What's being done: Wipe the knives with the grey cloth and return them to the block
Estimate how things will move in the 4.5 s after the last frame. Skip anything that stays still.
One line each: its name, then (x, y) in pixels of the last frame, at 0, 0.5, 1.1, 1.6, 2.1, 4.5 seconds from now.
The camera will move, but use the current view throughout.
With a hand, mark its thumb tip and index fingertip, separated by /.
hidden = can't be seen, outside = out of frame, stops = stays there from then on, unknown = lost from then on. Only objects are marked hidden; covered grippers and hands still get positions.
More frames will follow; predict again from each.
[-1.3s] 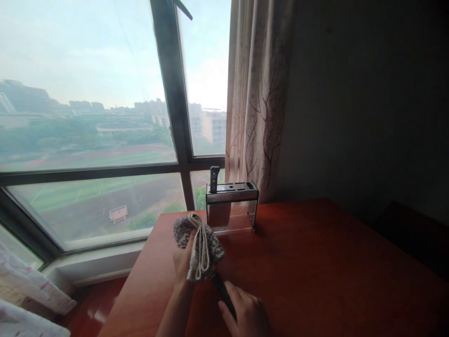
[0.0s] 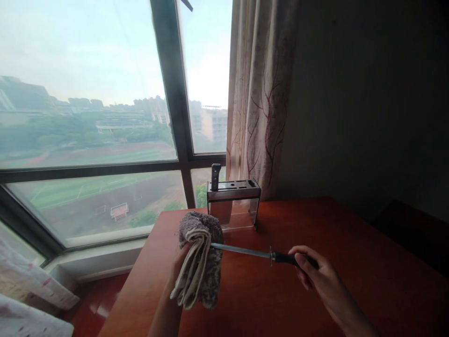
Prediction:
grey cloth: (199, 257) (200, 253) (201, 252) (197, 247) (194, 243) (200, 259)
honing steel with black handle: (256, 253) (258, 250) (259, 248) (256, 256) (231, 254) (232, 269)
right hand: (296, 253)/(290, 255) (295, 257)/(288, 253) (298, 263)/(293, 254) (299, 253)/(289, 264) (261, 280)/(252, 278) (266, 299)/(255, 292)

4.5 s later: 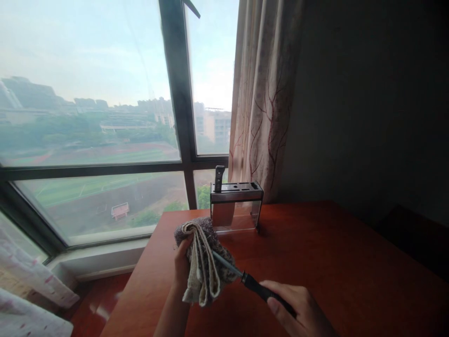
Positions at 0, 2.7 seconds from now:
grey cloth: (203, 260) (220, 264)
honing steel with black handle: (236, 271) (220, 248)
left hand: (195, 237)/(194, 240) (219, 242)/(217, 240)
right hand: (270, 301)/(259, 295) (241, 255)/(235, 275)

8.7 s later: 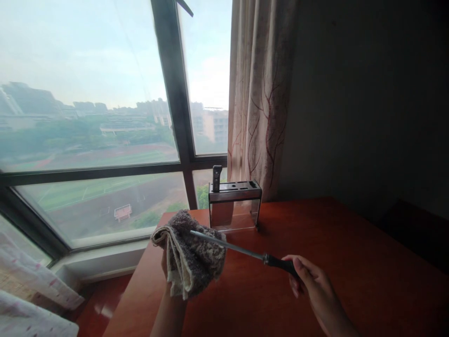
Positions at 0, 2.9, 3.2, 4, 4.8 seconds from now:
grey cloth: (189, 254) hidden hidden (205, 249) (210, 247)
honing steel with black handle: (247, 252) (250, 263) (234, 265) (212, 254) (209, 239)
right hand: (294, 259)/(283, 261) (290, 260)/(277, 269) (276, 273)/(262, 280) (239, 277)/(232, 270) (225, 283)/(225, 271)

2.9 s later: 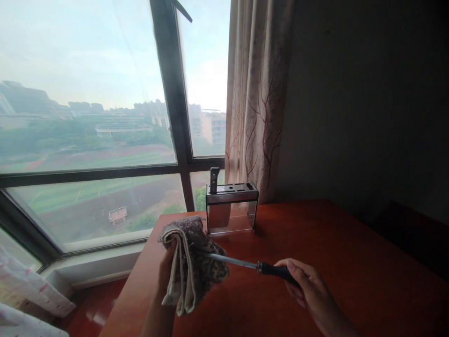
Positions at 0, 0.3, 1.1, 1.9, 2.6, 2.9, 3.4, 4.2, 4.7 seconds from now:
grey cloth: hidden hidden (202, 252) (208, 250) (221, 248) (218, 243) (250, 236) (266, 235) (283, 235)
honing steel with black handle: (247, 265) (232, 267) (210, 256) (206, 241) (216, 242) (210, 240) (236, 244) (257, 237) (262, 247)
right hand: (287, 261)/(274, 271) (272, 275)/(259, 282) (236, 279)/(229, 272) (223, 285)/(222, 273) (214, 287)/(216, 263) (228, 267)/(225, 249) (260, 237)/(250, 227) (279, 237)/(275, 232) (301, 236)/(284, 226)

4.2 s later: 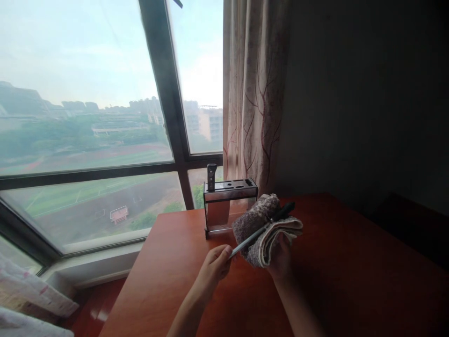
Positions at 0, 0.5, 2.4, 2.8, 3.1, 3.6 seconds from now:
grey cloth: (266, 231) (283, 230) (275, 231) (275, 229) (275, 230) (273, 233)
honing steel with black handle: (256, 234) (262, 244) (258, 246) (255, 245) (251, 244) (254, 236)
left hand: (232, 246)/(234, 262) (240, 257)/(238, 268) (248, 260)/(241, 271) (246, 257)/(247, 271) (243, 255)/(246, 269) (242, 254)/(247, 267)
right hand: (279, 233)/(275, 228) (302, 231)/(284, 222) (276, 231)/(272, 224) (270, 231)/(276, 224) (263, 233)/(274, 222) (268, 231)/(266, 224)

